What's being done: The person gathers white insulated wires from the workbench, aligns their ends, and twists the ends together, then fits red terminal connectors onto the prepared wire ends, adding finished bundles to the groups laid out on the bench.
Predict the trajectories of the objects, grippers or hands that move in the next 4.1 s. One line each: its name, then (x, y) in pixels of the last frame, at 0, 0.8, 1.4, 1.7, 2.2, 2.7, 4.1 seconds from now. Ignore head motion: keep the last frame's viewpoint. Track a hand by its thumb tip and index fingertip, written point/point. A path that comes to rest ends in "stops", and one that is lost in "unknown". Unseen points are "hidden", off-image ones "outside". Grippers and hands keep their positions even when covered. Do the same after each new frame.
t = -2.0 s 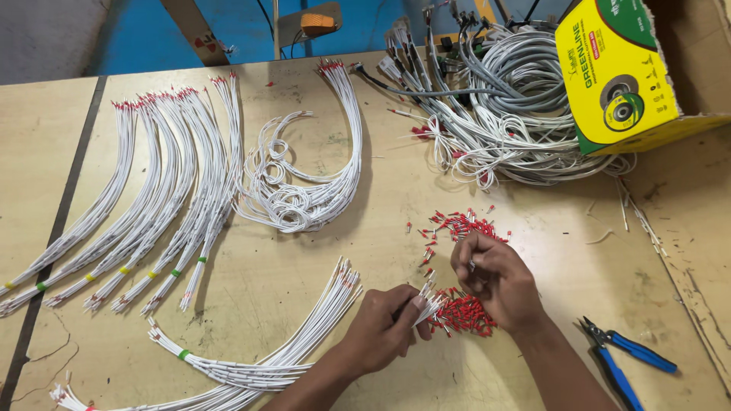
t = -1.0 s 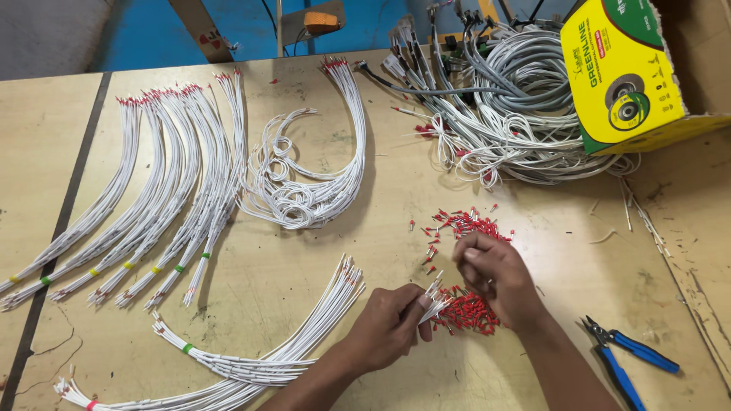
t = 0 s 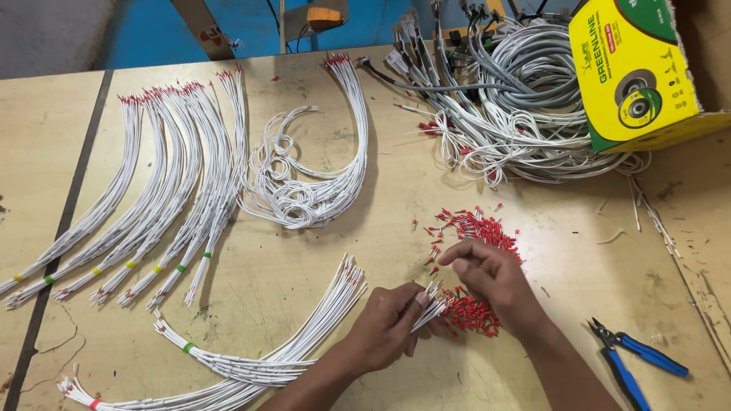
right hand: (459, 265)/(447, 265) (439, 284)/(435, 287) (441, 281)/(443, 286) (441, 276)/(442, 281) (522, 230)/(522, 232) (453, 269)/(446, 272) (443, 281)/(442, 282)

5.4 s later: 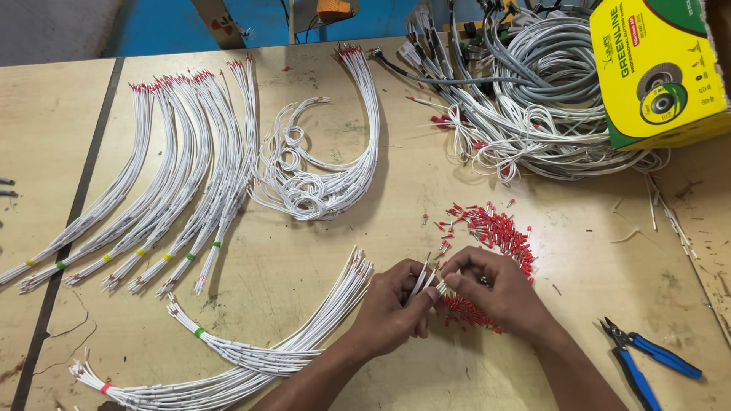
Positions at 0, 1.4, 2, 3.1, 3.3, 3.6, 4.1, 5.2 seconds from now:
white wire bundle with green tape: (286, 363) (285, 362) (284, 360) (274, 358) (281, 357) (280, 353) (282, 353) (272, 358)
left hand: (435, 291)/(434, 285) (440, 291)/(440, 279) (432, 286)/(437, 285) (447, 292)/(447, 285) (449, 291)/(449, 286) (448, 289)/(448, 282) (440, 277)/(448, 272) (411, 266)/(413, 270)
right hand: (450, 278)/(449, 281) (456, 271)/(461, 281) (464, 265)/(463, 293) (621, 192)/(595, 215) outside (710, 1)/(713, 12) (493, 291)/(489, 266) (443, 307)/(443, 296)

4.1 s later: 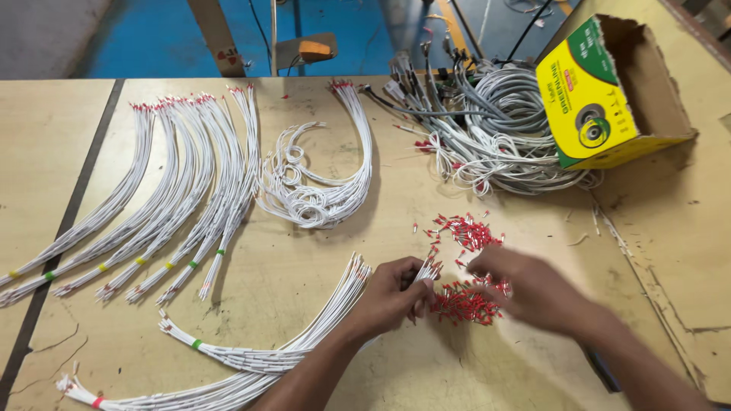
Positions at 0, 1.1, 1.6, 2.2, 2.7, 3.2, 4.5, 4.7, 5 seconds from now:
left hand: (429, 282)/(435, 278) (402, 273)/(403, 278) (409, 276)/(403, 269) (409, 281)/(406, 271) (411, 283)/(407, 273) (411, 284)/(407, 271) (405, 278)/(406, 272) (409, 279)/(405, 268) (412, 281)/(406, 269)
right hand: (476, 291)/(471, 270) (432, 311)/(431, 301) (429, 283)/(430, 278) (431, 266)/(424, 260) (434, 264)/(428, 256) (429, 268)/(423, 261) (430, 279)/(433, 274) (431, 267)/(423, 259) (438, 262)/(435, 256)

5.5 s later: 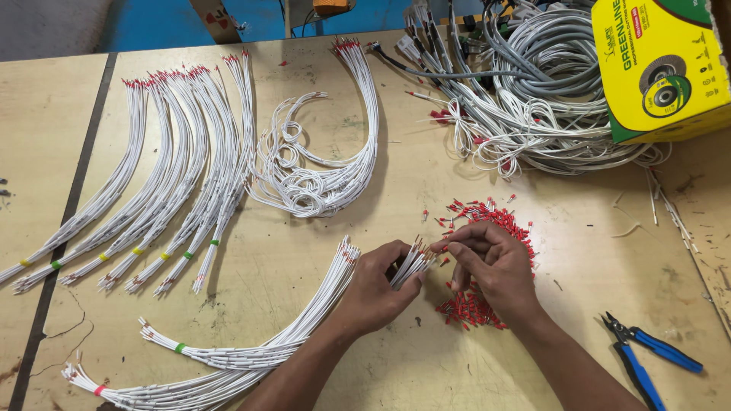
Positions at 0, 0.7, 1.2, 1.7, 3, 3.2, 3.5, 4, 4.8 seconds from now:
left hand: (423, 276)/(417, 261) (422, 277)/(416, 262) (421, 277)/(415, 261) (421, 279)/(417, 265) (420, 266)/(413, 259) (424, 272)/(418, 276) stops
right hand: (456, 246)/(454, 240) (455, 248)/(453, 241) (452, 245)/(449, 241) (452, 248)/(449, 242) (443, 263)/(440, 263) (443, 263)/(442, 262) (443, 265)/(442, 263) (442, 263)/(441, 263) (445, 261)/(440, 251)

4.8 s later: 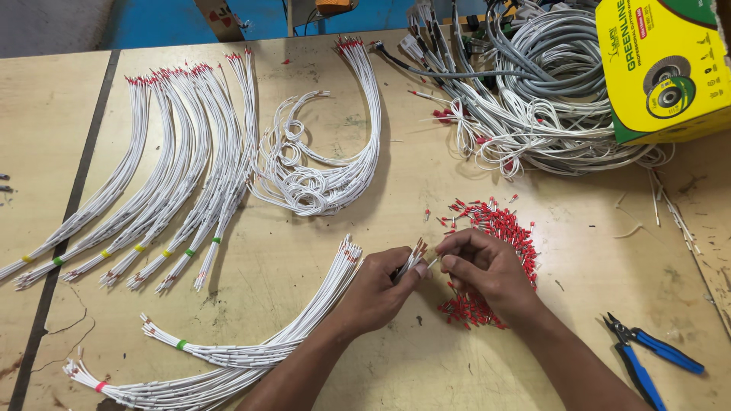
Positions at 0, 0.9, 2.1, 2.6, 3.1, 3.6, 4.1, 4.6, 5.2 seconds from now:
right hand: (446, 260)/(441, 250) (446, 262)/(444, 260) (460, 245)/(460, 239) (459, 247)/(458, 240) (457, 249)/(456, 242) (457, 248)/(456, 237) (456, 247)/(456, 237) (452, 250)/(451, 239) (470, 242)/(456, 243)

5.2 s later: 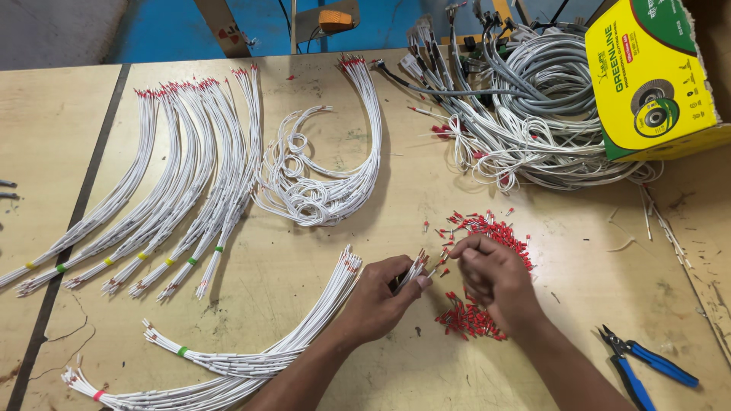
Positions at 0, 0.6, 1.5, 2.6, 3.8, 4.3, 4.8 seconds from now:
right hand: (468, 254)/(454, 255) (443, 276)/(440, 266) (442, 270)/(447, 276) (449, 278)/(450, 272) (450, 281)/(447, 275) (501, 233)/(485, 239) (476, 254)/(466, 233)

